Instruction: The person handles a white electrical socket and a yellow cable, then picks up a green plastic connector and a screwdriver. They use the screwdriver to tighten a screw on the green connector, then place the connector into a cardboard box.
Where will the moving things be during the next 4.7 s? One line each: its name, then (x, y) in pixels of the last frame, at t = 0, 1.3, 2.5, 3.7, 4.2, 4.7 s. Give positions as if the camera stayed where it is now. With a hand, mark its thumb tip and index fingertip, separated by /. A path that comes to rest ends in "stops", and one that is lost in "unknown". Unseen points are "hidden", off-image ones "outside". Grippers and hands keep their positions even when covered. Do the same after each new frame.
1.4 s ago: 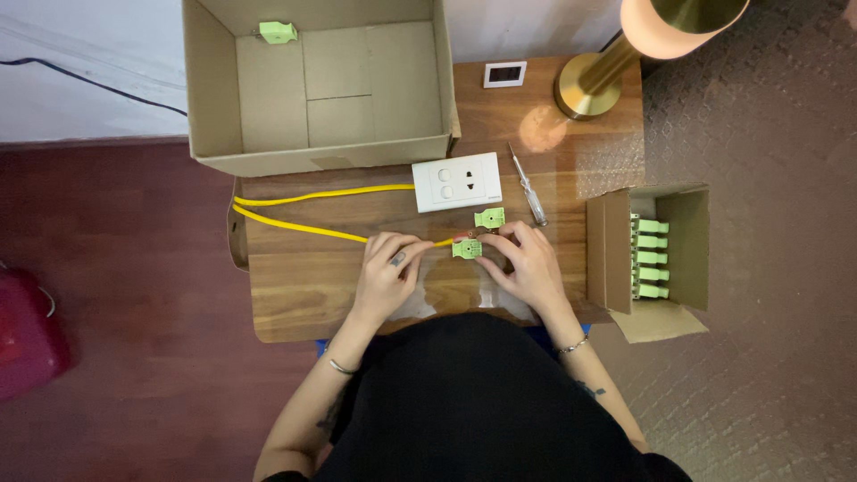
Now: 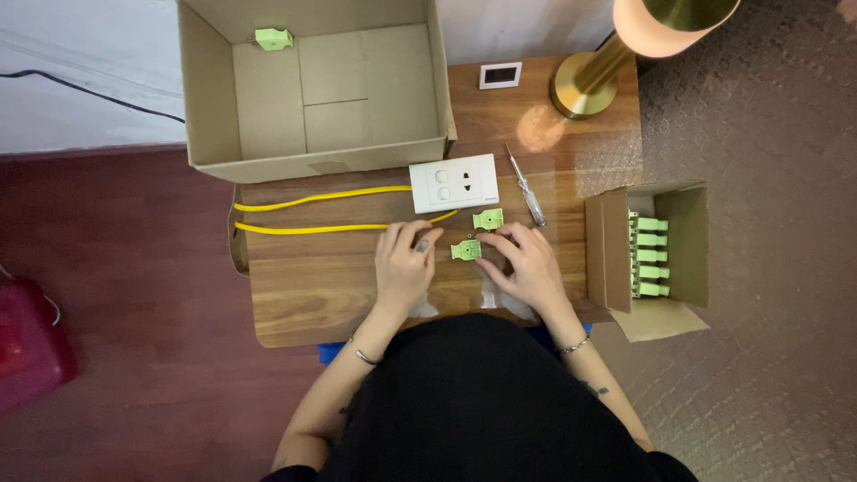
left hand: (429, 240)/(440, 235) (466, 261)/(465, 242) stops
right hand: (480, 259)/(479, 239) (487, 256)/(486, 252) (503, 238)/(503, 237) (484, 242)/(483, 242) (488, 241)/(485, 239) (492, 232)/(492, 221)

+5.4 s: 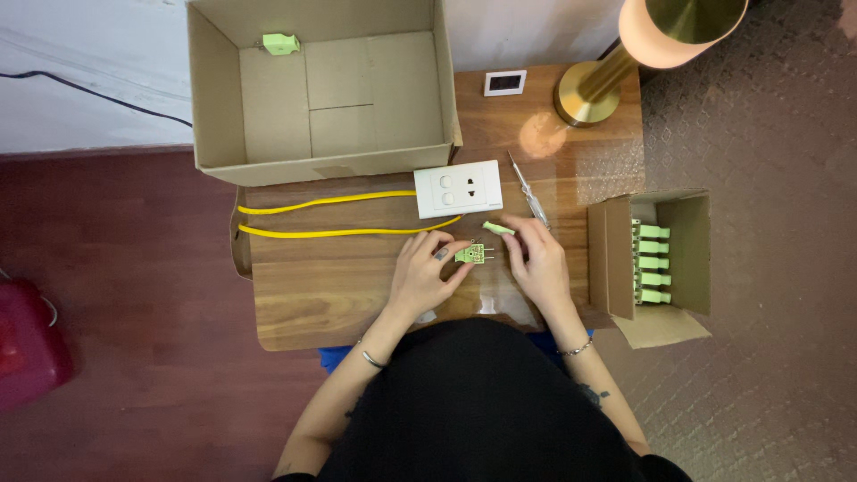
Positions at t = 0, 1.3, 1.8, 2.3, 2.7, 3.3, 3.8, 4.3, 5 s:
green plug cover: (498, 229) (498, 227) (480, 245) (471, 253) (469, 253) (474, 256) hidden hidden hidden
left hand: (469, 265)/(468, 246) (467, 267)/(469, 237) (465, 268)/(467, 233) (463, 268)/(467, 229) (464, 266)/(467, 235) (468, 262)/(465, 251) (461, 266)/(461, 257) (457, 247)/(463, 247) (453, 245)/(454, 245)
right hand: (506, 236)/(501, 222) (498, 242)/(506, 220) (481, 259)/(483, 234) (475, 265)/(475, 244) stops

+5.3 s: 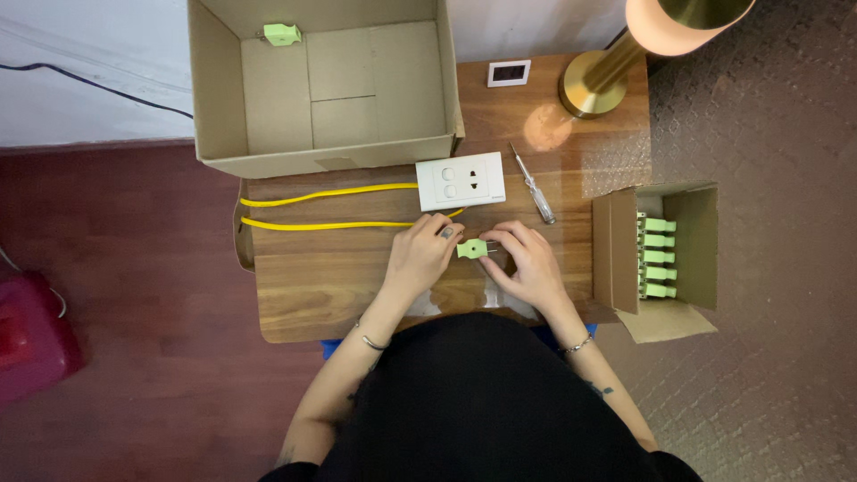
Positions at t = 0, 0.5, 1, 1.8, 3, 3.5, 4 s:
green plug body: (473, 249) (472, 249) (477, 248) (479, 248) (470, 246) (461, 229) (467, 233)
left hand: (459, 237)/(457, 234) (460, 234)/(453, 236) (467, 251)/(461, 245) (468, 260)/(466, 253) (461, 259)/(466, 241) (460, 245)/(457, 232) (467, 245)/(465, 233)
right hand: (482, 259)/(482, 238) (482, 258)/(482, 239) (482, 259)/(482, 238) (482, 259)/(482, 239) (499, 238)/(489, 231) (485, 235)/(482, 235) (478, 232)/(474, 234)

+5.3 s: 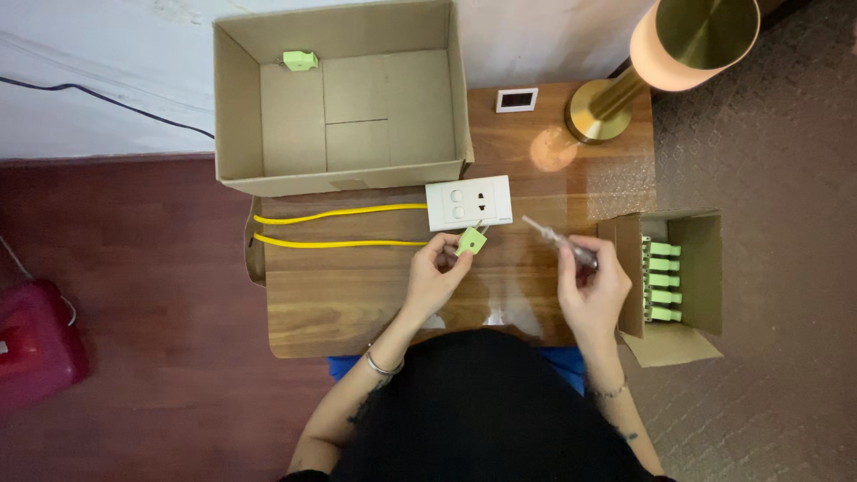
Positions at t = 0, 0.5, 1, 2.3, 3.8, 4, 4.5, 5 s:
clear-handled screwdriver: (561, 242) (520, 272) (518, 274) (517, 264) stops
right hand: (563, 250)/(570, 243) (530, 286)/(529, 280) (531, 289)/(527, 284) (523, 272)/(524, 251) (527, 273)/(528, 257) (526, 276)/(528, 258) (520, 269)/(531, 248) (530, 272)/(529, 251)

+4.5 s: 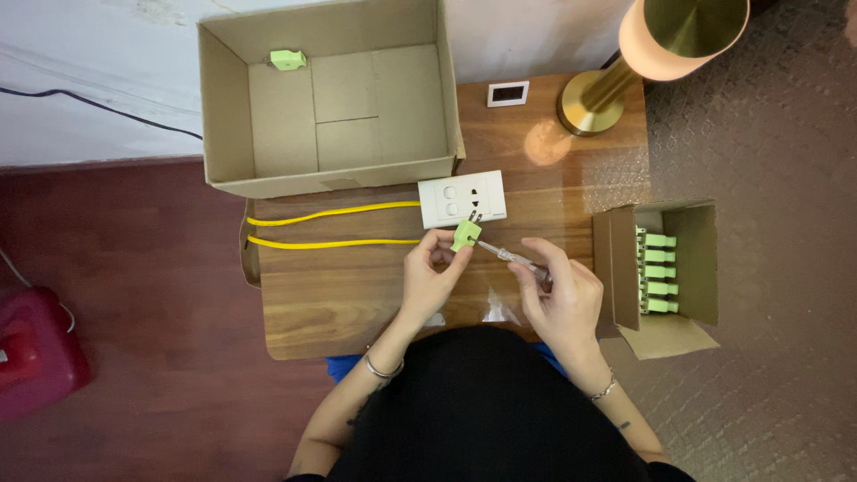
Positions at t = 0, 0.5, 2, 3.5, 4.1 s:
right hand: (515, 264)/(525, 242) (525, 266)/(523, 245) (514, 270)/(514, 245) (503, 274)/(506, 263) (498, 257)/(516, 258)

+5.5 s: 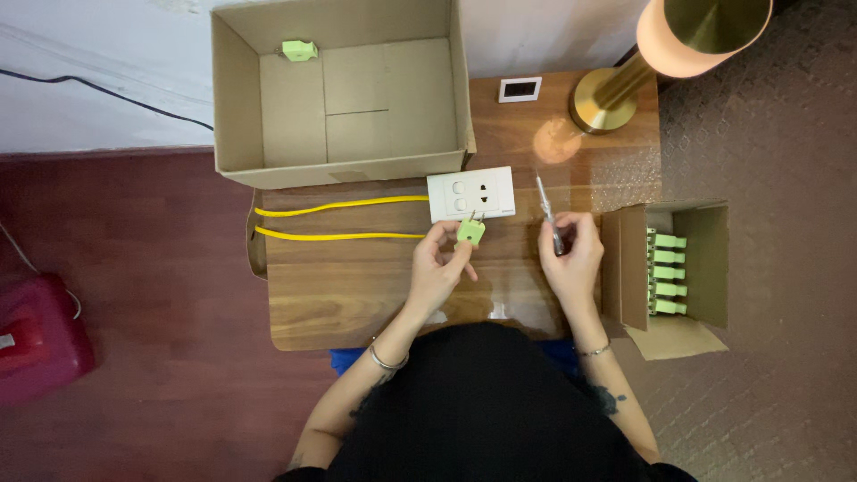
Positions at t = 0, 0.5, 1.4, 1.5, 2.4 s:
green plug body: (470, 232) (525, 231) hidden hidden (670, 226)
clear-handled screwdriver: (549, 214) (533, 207) stops
left hand: (468, 242)/(469, 231) (525, 245)/(524, 225) (690, 224)/(687, 226) (686, 227)/(685, 230) (448, 67)/(459, 67)
right hand: (547, 224)/(560, 225) (530, 229)/(542, 221) (530, 227)/(536, 214) stops

